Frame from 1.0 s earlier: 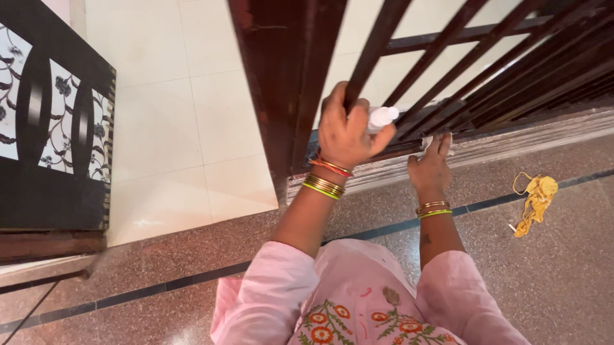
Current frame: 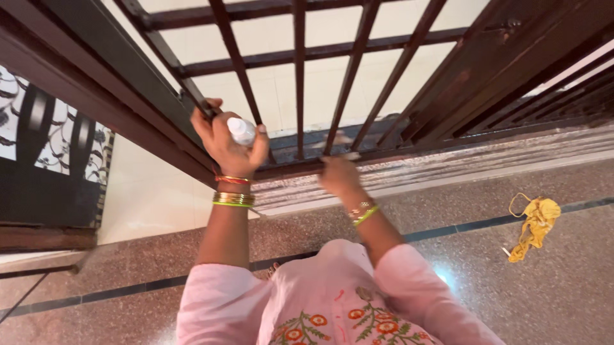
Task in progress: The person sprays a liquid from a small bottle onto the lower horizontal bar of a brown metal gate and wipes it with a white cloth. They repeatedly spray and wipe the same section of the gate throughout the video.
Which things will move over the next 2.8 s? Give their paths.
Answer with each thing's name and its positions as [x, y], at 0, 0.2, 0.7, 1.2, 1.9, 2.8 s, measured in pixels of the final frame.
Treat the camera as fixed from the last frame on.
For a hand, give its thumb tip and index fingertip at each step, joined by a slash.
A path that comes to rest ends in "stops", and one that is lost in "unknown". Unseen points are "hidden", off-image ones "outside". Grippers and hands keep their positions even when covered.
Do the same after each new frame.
small white spray bottle: [242, 131] [240, 127] [225, 127] [224, 126] [233, 129] [233, 119]
white cloth: [343, 155] [308, 161] [400, 162] [429, 128] [397, 130] [491, 133]
left hand: [257, 123]/[235, 116] [259, 122]/[236, 115] [249, 118]/[225, 111] [251, 109]/[223, 112] [264, 118]/[232, 122] [264, 109]/[227, 105]
right hand: [324, 175]/[324, 162] [300, 182]/[298, 147] [398, 168]/[398, 155] [419, 136]/[431, 128] [390, 159]/[398, 128] [497, 138]/[505, 127]

